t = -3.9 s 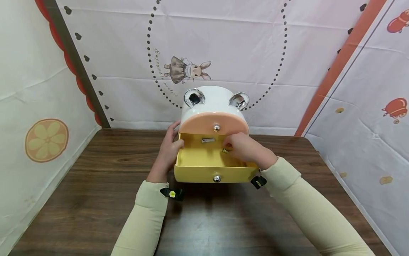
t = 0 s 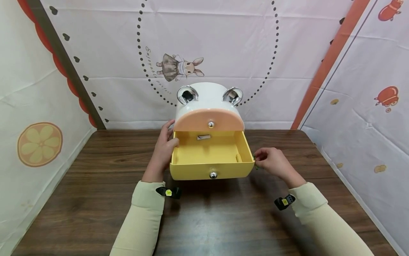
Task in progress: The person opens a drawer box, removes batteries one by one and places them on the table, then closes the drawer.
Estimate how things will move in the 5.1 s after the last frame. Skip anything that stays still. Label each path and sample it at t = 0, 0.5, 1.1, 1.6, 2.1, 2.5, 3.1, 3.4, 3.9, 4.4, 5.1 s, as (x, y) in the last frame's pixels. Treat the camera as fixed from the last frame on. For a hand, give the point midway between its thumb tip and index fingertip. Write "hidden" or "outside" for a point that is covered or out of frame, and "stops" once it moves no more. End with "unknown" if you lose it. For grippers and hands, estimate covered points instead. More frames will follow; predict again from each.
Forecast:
green battery: (256, 165) (254, 171) stops
right hand: (253, 160) (249, 165) (248, 166) (249, 167) (248, 166) (249, 168) (248, 165) (251, 161) (253, 146) (242, 139) (228, 148)

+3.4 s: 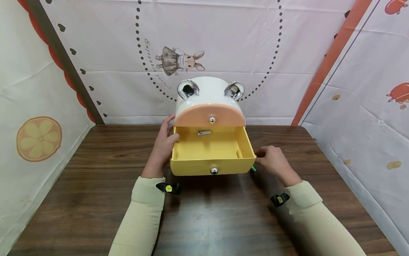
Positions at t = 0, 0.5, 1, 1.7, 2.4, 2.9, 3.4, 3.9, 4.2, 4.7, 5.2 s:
yellow battery: (239, 153) (239, 153) (239, 153) (239, 153) hidden hidden hidden hidden hidden (225, 151) (220, 150)
right hand: (252, 157) (254, 143) (244, 135) (230, 144) (222, 156) (216, 156) (213, 155) (230, 151) (228, 153) (228, 151) (220, 148)

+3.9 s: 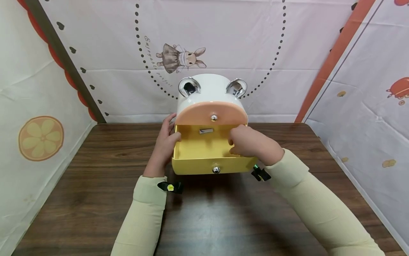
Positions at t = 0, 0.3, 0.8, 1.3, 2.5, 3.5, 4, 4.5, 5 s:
yellow battery: hidden hidden (227, 150) (223, 149) (228, 140) (252, 136) (263, 139) (266, 145) (264, 152)
right hand: (232, 150) (230, 152) (230, 150) (222, 147) (226, 142) (248, 138) (259, 141) (262, 149) (262, 155)

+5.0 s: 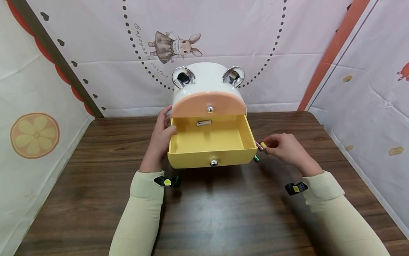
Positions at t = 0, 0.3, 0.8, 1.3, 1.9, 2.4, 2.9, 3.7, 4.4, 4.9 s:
green battery: (256, 159) (256, 159) (256, 159) (256, 159) (256, 159) (256, 159) (256, 159) (256, 159) (256, 159) (232, 170)
yellow battery: (263, 145) (264, 148) (261, 155) (260, 155) (261, 160) stops
right hand: (262, 147) (263, 150) (260, 156) (260, 156) (262, 149) (263, 136) (254, 125) (240, 142) (234, 176) (230, 176)

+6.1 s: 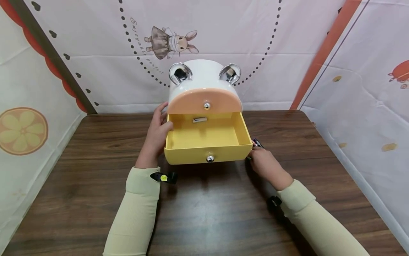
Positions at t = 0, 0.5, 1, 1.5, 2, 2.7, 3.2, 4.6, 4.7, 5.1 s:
white and light blue battery: (200, 119) (200, 119) (200, 119) (200, 119) (200, 119) (200, 119) (200, 119) (203, 140) stops
right hand: (248, 159) (248, 157) (247, 155) (244, 156) (249, 147) (239, 125) (213, 130) (203, 137) stops

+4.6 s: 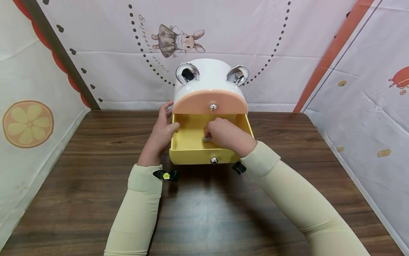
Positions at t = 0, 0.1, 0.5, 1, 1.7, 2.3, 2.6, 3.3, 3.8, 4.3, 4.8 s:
white and light blue battery: (208, 139) (208, 139) (209, 138) (212, 130) (228, 125) (248, 123) (255, 124) (265, 137) (265, 146) (264, 152) (264, 156)
right hand: (208, 136) (209, 137) (208, 137) (216, 130) (225, 128) (245, 126) (253, 127) (263, 141) (265, 149) (264, 154) (263, 155)

